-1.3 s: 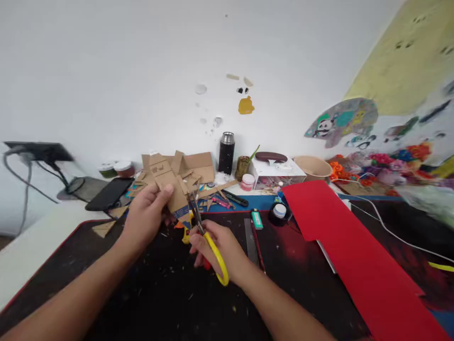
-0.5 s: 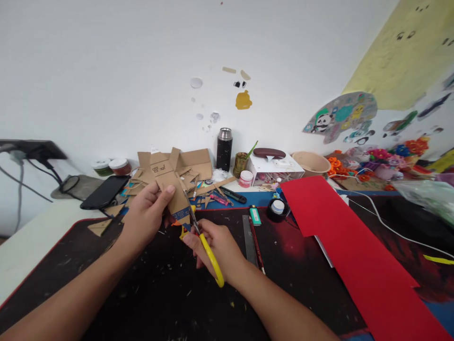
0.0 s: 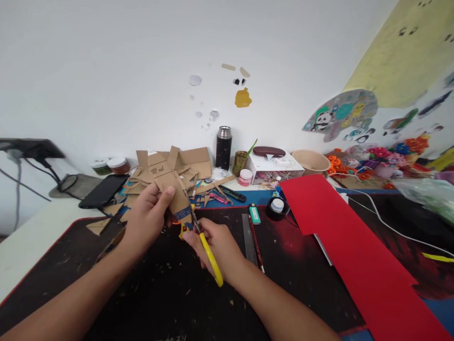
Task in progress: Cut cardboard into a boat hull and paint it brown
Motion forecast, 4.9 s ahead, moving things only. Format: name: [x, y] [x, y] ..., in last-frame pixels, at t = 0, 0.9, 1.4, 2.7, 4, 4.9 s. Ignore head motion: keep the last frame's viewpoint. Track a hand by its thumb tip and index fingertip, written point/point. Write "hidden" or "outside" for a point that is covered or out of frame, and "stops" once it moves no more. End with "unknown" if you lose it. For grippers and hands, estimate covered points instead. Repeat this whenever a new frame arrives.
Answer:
pointed cardboard piece: [172, 191] [172, 192] [172, 193] [178, 196] [191, 208] [191, 205]
scissors with red and yellow handles: [199, 233] [200, 235] [199, 235] [202, 230] [208, 227] [209, 225]
left hand: [176, 186]/[172, 196] [177, 188]/[175, 195] [179, 188]/[176, 196] [182, 191]/[180, 197] [199, 203]/[194, 209] [199, 202]/[193, 212]
right hand: [182, 235]/[194, 242] [188, 235]/[192, 243] [188, 235]/[190, 244] [181, 234]/[187, 231] [190, 223]/[198, 234] [191, 221]/[199, 233]

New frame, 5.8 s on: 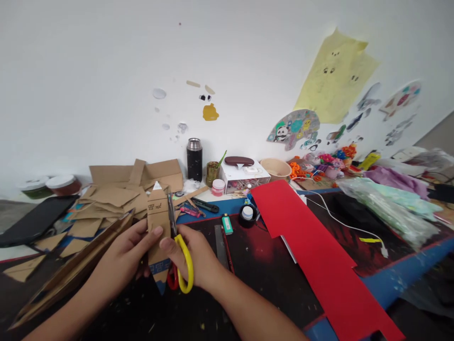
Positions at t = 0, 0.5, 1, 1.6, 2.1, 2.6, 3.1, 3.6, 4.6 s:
pointed cardboard piece: [160, 234] [153, 225] [155, 229] [155, 226] [131, 213] [128, 216] [123, 224] [129, 214] [128, 211]
scissors with red and yellow handles: [177, 239] [180, 238] [178, 240] [177, 239] [176, 238] [167, 250] [167, 250] [167, 248] [172, 245]
left hand: [165, 227]/[164, 235] [161, 221]/[159, 227] [151, 218]/[155, 230] [154, 220]/[164, 222] [132, 207]/[144, 207] [135, 203]/[152, 205] [138, 205]/[142, 216] [134, 200]/[142, 205] [135, 204]/[129, 214]
right hand: [150, 246]/[158, 245] [153, 242]/[164, 241] [155, 243]/[160, 243] [156, 243]/[159, 245] [179, 227]/[154, 242] [183, 233]/[140, 266] [184, 230]/[136, 263] [182, 227]/[137, 258] [156, 243]/[154, 256]

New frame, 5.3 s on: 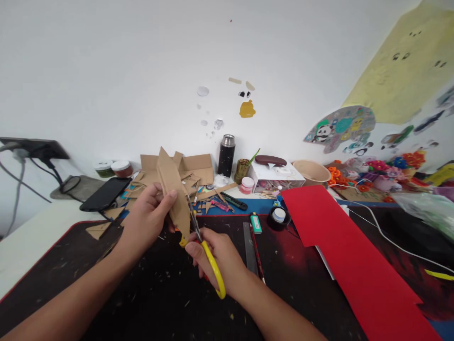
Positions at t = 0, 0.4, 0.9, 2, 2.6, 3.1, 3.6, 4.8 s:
right hand: [182, 245]/[185, 246] [182, 246]/[186, 247] [182, 244]/[188, 248] [182, 243]/[188, 248] [182, 243]/[189, 250] [182, 243]/[190, 251] [184, 243]/[194, 253] [176, 251]/[187, 248]

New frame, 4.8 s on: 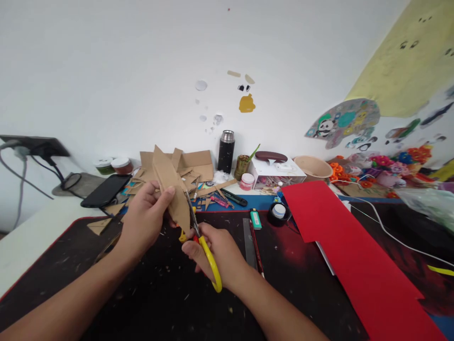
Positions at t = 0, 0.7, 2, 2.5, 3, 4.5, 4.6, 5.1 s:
pointed cardboard piece: [173, 189] [179, 195] [180, 198] [179, 197] [177, 196] [193, 215] stops
scissors with red and yellow handles: [199, 237] [201, 237] [202, 238] [203, 236] [201, 234] [209, 235] stops
left hand: [177, 187]/[171, 193] [185, 192]/[176, 197] [185, 194]/[179, 197] [185, 192]/[178, 198] [180, 190]/[172, 197] [201, 209]/[196, 205] [200, 209]/[196, 205] [202, 210]/[196, 211]
right hand: [175, 246]/[187, 243] [177, 244]/[191, 244] [181, 239]/[194, 247] [183, 234]/[193, 247] [182, 237]/[189, 244] [188, 231]/[192, 238] [187, 231]/[193, 238] [189, 228]/[196, 237]

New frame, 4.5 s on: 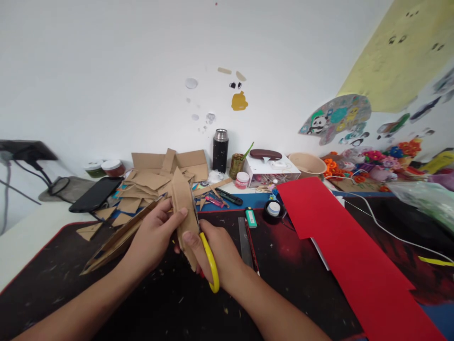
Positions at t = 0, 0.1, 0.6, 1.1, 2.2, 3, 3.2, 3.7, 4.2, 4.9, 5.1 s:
pointed cardboard piece: [185, 217] [185, 217] [185, 217] [181, 215] [183, 214] [185, 211] [191, 219] [192, 226] [188, 220] [193, 236] [184, 241]
scissors with red and yellow handles: [202, 236] [202, 235] [202, 235] [201, 234] [201, 233] [216, 220] [218, 218] [211, 223] [212, 221] [213, 223] [204, 229]
left hand: [193, 210]/[189, 206] [192, 210]/[189, 206] [194, 212]/[189, 213] [188, 207]/[185, 204] [191, 207]/[187, 204] [191, 204]/[189, 206] [196, 210]/[195, 214] [197, 213]/[198, 217] [195, 212]/[195, 211] [194, 207]/[191, 221] [190, 204]/[185, 217]
right hand: [180, 233]/[186, 239] [179, 233]/[186, 240] [181, 230]/[189, 239] [177, 235]/[189, 239] [176, 236]/[186, 240] [202, 208]/[204, 224] [204, 208]/[205, 224] [201, 213]/[196, 231] [203, 209]/[199, 228] [188, 224]/[193, 223] [182, 231]/[187, 231]

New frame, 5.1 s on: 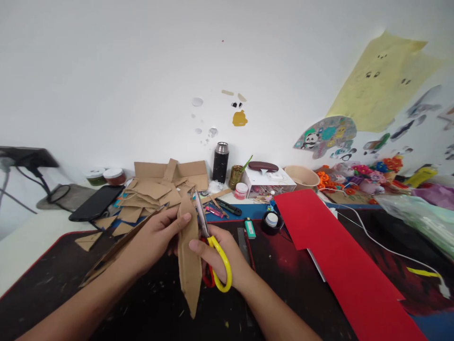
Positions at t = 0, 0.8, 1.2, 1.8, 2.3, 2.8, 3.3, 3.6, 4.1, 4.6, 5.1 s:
pointed cardboard piece: [189, 251] [182, 243] [186, 244] [189, 247] [191, 247] [191, 246] [191, 244] [190, 238] [188, 224] [193, 225] [194, 226]
scissors with red and yellow handles: [208, 239] [199, 242] [201, 245] [202, 245] [203, 245] [203, 245] [203, 245] [213, 237] [207, 238] [214, 235] [212, 236]
left hand: [195, 214]/[190, 227] [185, 206]/[179, 218] [190, 209]/[185, 220] [193, 213]/[187, 226] [194, 217]/[187, 227] [196, 217]/[189, 224] [196, 217]/[189, 225] [191, 209]/[184, 220] [179, 201]/[185, 209] [179, 198]/[190, 197] [197, 219]/[199, 212]
right hand: [188, 240]/[191, 241] [195, 242]/[179, 252] [181, 251]/[184, 253] [182, 249]/[190, 252] [186, 244]/[193, 252] [185, 244]/[196, 255] [188, 241]/[198, 254] [198, 228]/[196, 243] [200, 225]/[191, 249] [197, 228]/[194, 236] [195, 230]/[193, 226]

